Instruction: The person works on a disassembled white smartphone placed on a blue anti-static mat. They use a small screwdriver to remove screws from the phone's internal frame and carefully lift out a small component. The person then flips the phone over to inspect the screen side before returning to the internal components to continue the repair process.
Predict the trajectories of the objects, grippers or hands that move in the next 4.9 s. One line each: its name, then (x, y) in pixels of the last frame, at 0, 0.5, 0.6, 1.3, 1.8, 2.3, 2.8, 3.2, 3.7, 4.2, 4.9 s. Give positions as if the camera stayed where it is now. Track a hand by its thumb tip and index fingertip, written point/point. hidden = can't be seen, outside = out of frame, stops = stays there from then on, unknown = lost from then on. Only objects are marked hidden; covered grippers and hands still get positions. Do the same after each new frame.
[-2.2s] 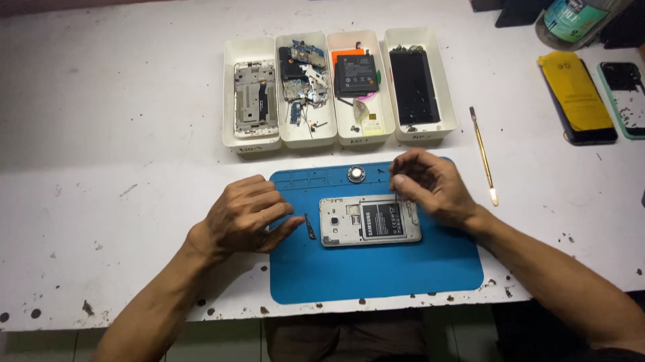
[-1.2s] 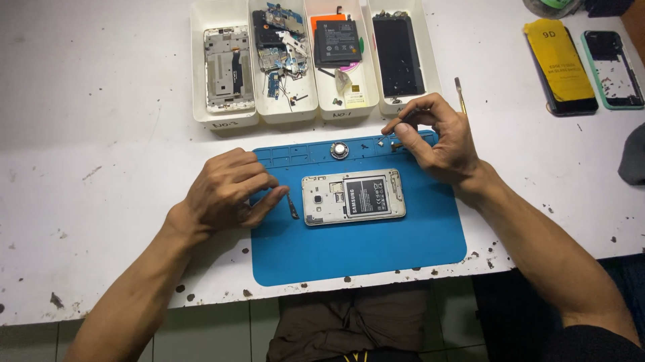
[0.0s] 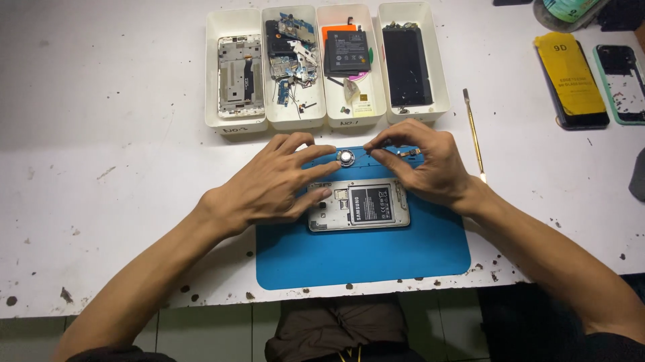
small black-handled screwdriver: (388, 144) (361, 166) (362, 168) (361, 169) (362, 170) (364, 171) (361, 172) (363, 174) (362, 172) (366, 155) (411, 122)
right hand: (374, 152)/(373, 143) (364, 177)/(359, 173) (367, 178)/(363, 176) (368, 180)/(367, 180) (369, 179)/(368, 179) (367, 182)/(369, 182) (365, 182)/(368, 182) (363, 178)/(367, 178) (361, 175)/(363, 173) (372, 157)/(367, 152) (404, 129)/(404, 117)

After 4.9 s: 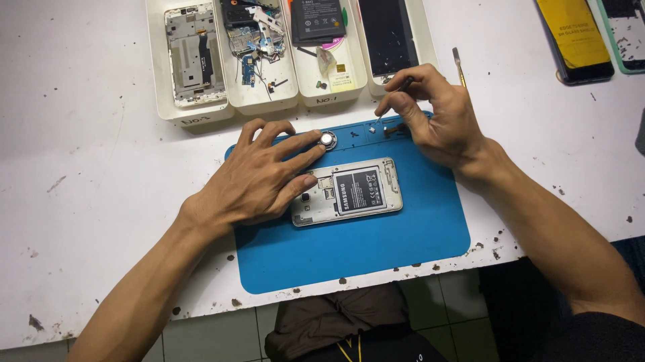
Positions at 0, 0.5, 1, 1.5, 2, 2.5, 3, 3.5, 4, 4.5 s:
small black-handled screwdriver: (396, 93) (377, 111) (371, 116) (370, 117) (384, 107) (441, 190) (438, 204) (434, 205) stops
left hand: (313, 180)/(325, 145) (314, 182)/(325, 145) (315, 182)/(324, 146) (314, 181)/(324, 146) (315, 181)/(325, 144) (334, 209)/(343, 166) (341, 222)/(372, 203) stops
right hand: (388, 101)/(388, 86) (370, 120)/(367, 107) (366, 126)/(363, 115) (365, 128)/(361, 118) (381, 112)/(377, 102) (445, 196)/(445, 181) (441, 209)/(446, 198) (436, 210)/(440, 198) stops

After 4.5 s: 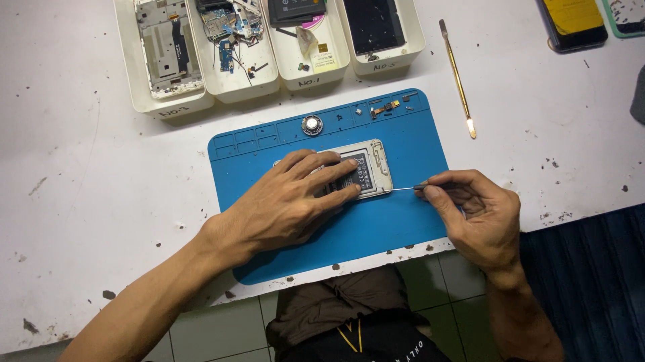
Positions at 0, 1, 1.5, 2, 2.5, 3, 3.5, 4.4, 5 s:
small black-handled screwdriver: (423, 187) (424, 186) (424, 185) (422, 187) (425, 188) (426, 186) (416, 192) (427, 202) (431, 196)
left hand: (332, 207)/(358, 188) (336, 210)/(360, 188) (334, 208)/(360, 187) (351, 211)/(369, 187) (360, 210)/(382, 187) (359, 212)/(381, 187) (355, 210)/(377, 185) (343, 203)/(366, 183) (345, 203)/(367, 183)
right hand: (425, 193)/(429, 181) (425, 190)/(430, 179) (425, 191)/(429, 179) (424, 194)/(428, 181) (428, 193)/(433, 182) (428, 191)/(434, 180) (415, 199)/(418, 187) (430, 204)/(435, 198) (434, 195)/(438, 191)

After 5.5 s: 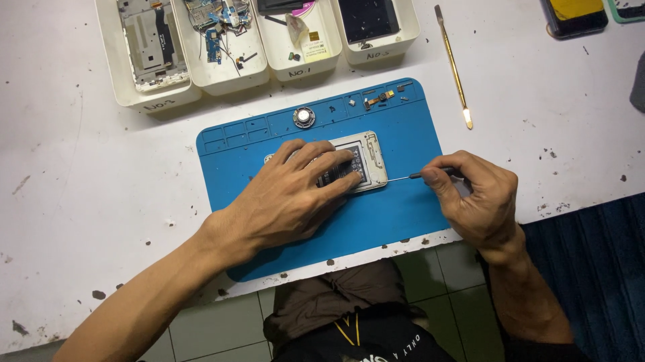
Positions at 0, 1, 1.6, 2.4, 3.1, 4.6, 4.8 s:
small black-handled screwdriver: (419, 175) (418, 175) (410, 171) (398, 177) (389, 181) hidden hidden
left hand: (339, 195)/(359, 176) (339, 196)/(359, 176) (341, 198)/(361, 177) (340, 198)/(360, 177) (341, 199)/(361, 177) (322, 195)/(346, 175) (323, 193)/(348, 173)
right hand: (423, 173)/(429, 171) (423, 173)/(429, 171) (407, 177)/(417, 165) (396, 184)/(411, 173) (386, 188)/(404, 178) (357, 175)/(341, 175) (361, 165)/(343, 164)

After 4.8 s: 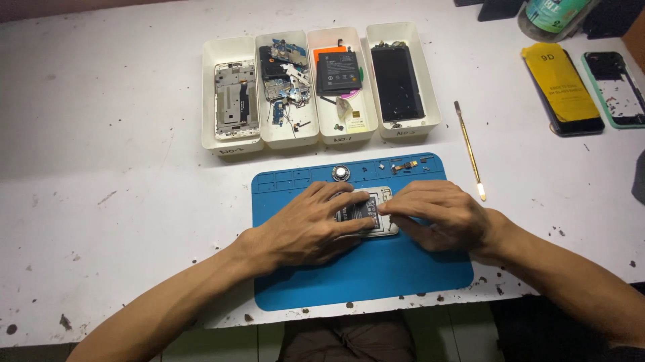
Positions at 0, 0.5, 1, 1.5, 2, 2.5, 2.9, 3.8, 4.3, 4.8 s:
right hand: (389, 214)/(375, 211) (393, 221)/(381, 219) (396, 222)/(388, 220) (398, 221)/(389, 217) (394, 227)/(390, 221) (393, 225)/(386, 224) (393, 219)/(381, 223) (395, 225)/(391, 228) (393, 222)/(389, 226) (400, 219)/(385, 220)

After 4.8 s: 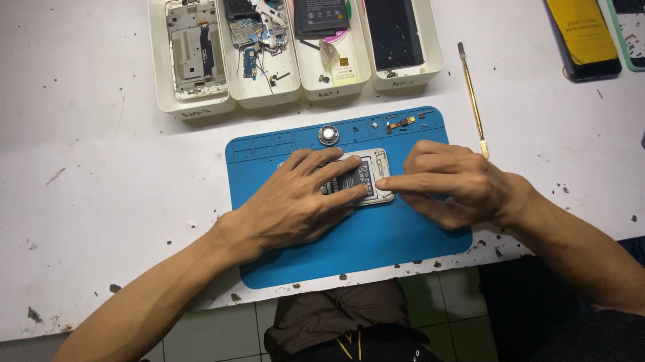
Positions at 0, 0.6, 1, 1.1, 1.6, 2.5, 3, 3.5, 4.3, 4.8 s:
small black-handled screwdriver: hidden (399, 189) (392, 199) (394, 186) (404, 123) (400, 118) (419, 134) (414, 139) stops
right hand: (398, 188)/(381, 190) (383, 204)/(396, 194) (386, 209)/(388, 202) (386, 215)/(387, 207) (406, 123)/(397, 123) (389, 116)/(387, 114) (414, 128)/(403, 141) (409, 135)/(400, 146) stops

